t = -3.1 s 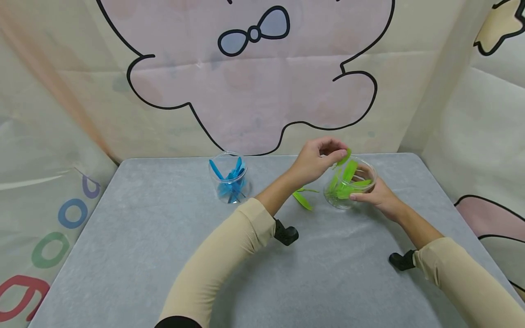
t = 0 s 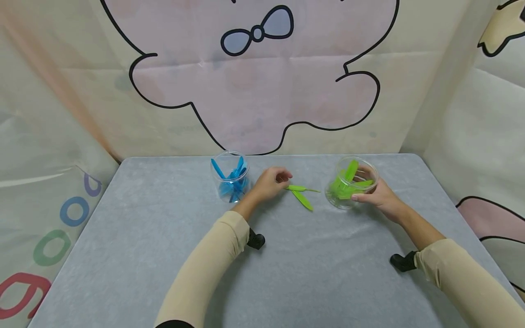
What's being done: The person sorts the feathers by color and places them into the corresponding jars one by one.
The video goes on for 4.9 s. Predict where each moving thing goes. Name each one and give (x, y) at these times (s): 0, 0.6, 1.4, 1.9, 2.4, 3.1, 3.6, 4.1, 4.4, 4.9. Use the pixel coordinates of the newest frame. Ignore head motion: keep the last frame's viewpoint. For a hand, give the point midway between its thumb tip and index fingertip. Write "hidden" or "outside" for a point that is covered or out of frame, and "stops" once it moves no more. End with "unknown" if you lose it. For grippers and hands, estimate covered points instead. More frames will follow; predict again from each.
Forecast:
green plastic feather: (298, 189) (297, 189) (297, 189) (298, 188) (300, 181) (319, 167) (336, 154) (347, 159) (350, 164) (351, 174)
left hand: (295, 181) (290, 185) (291, 185) (292, 182) (301, 170) (320, 148) (335, 135) (347, 139) (352, 146) (357, 159)

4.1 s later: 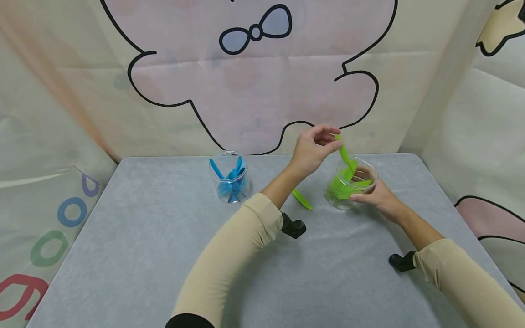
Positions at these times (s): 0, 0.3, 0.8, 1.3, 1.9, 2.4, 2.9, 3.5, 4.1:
green plastic feather: (345, 155) (347, 160) (348, 171) (349, 175) (348, 182) (346, 184) hidden hidden hidden
left hand: (346, 138) (350, 145) (356, 158) (360, 161) (363, 169) (362, 170) (331, 165) (306, 192) (306, 198)

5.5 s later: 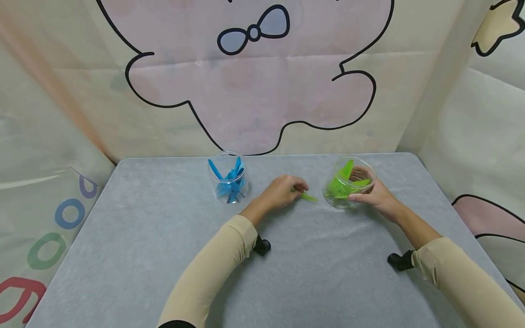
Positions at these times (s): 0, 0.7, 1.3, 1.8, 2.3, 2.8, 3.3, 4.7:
green plastic feather: (305, 196) (312, 178) (322, 167) (335, 156) (354, 146) (357, 150) (353, 165) (344, 176)
left hand: (309, 193) (316, 175) (328, 163) (341, 150) (358, 138) (360, 143) (356, 155) (358, 172)

